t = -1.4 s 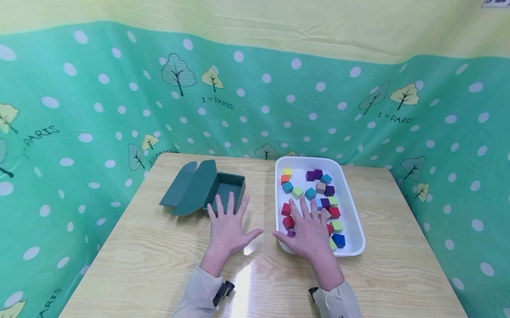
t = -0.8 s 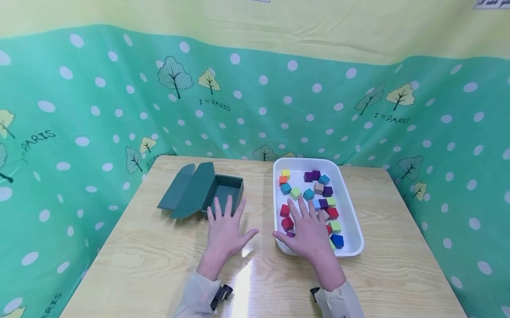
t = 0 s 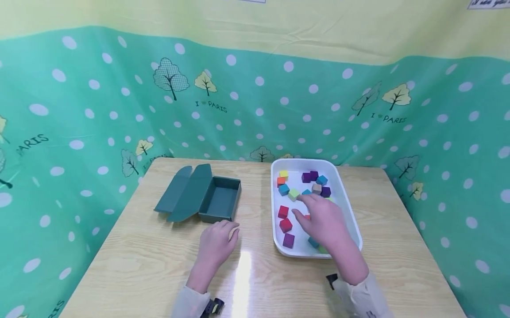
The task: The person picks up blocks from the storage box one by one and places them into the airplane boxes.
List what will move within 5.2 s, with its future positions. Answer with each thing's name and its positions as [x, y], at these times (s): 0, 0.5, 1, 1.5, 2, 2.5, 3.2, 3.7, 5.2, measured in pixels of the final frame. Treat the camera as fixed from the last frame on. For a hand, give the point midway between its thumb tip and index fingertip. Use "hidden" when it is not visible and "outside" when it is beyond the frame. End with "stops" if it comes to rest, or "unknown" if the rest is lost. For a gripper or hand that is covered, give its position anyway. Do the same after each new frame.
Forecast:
left hand: [234, 229] [214, 231] [197, 215] [200, 208] [202, 206] [204, 209] [225, 239] [225, 239] [245, 215]
right hand: [292, 206] [289, 181] [287, 170] [285, 172] [283, 174] [283, 175] [300, 169] [335, 173] [342, 203]

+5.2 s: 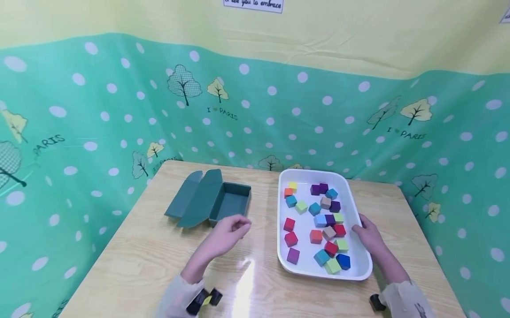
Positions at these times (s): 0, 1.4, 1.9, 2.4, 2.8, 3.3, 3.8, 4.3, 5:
yellow cube: [292, 186] hidden hidden [298, 176] [261, 174] [233, 189] [242, 193] stops
left hand: [248, 226] [296, 185] [298, 187] [295, 180] [261, 177] [234, 193] [241, 195] [243, 197] [238, 198]

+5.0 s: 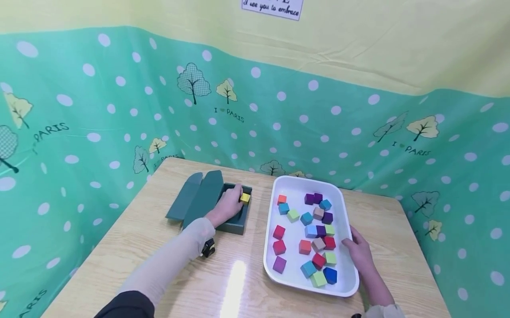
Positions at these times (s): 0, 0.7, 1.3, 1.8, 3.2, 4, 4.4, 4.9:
yellow cube: [245, 198] [246, 202] [249, 208] stops
purple cube: [309, 199] [309, 199] [309, 199] [309, 199] [310, 198] [311, 183] [287, 165] [238, 189]
left hand: [238, 200] [239, 207] [241, 213] [244, 209] [306, 200] [311, 184] [285, 168] [236, 192]

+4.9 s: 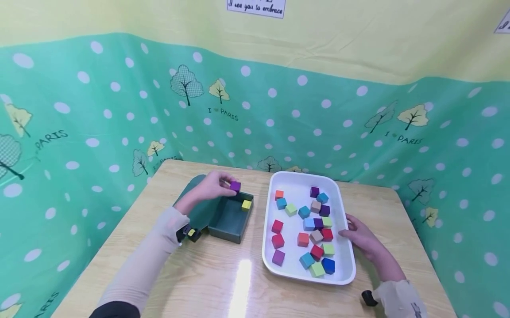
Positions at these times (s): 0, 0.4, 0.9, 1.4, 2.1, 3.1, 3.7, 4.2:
purple cube: [235, 186] [232, 197] [236, 201] [239, 202] [237, 202] [243, 204] stops
left hand: [233, 188] [229, 200] [233, 202] [235, 203] [233, 203] [239, 206] stops

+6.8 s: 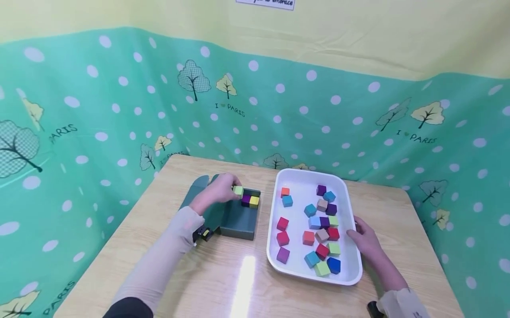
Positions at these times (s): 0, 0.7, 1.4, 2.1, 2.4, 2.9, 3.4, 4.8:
left hand: [237, 195] [234, 196] [235, 197] [236, 196] [236, 196] [235, 197] [227, 197] [237, 214]

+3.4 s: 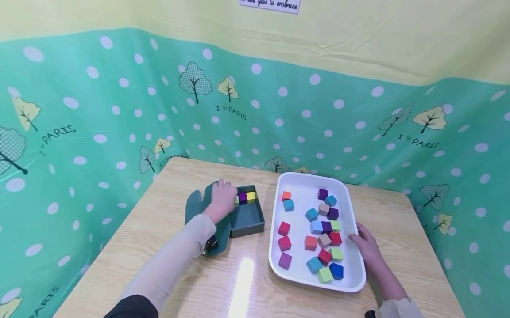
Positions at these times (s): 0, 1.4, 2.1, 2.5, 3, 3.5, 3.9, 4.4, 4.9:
teal cube: [312, 215] [312, 215] [312, 215] [313, 215] [315, 203] [281, 190] [252, 196] [251, 206] [253, 209]
left hand: [228, 201] [239, 219] [311, 211] [309, 216] [314, 207] [280, 196] [252, 200] [249, 209] [251, 212]

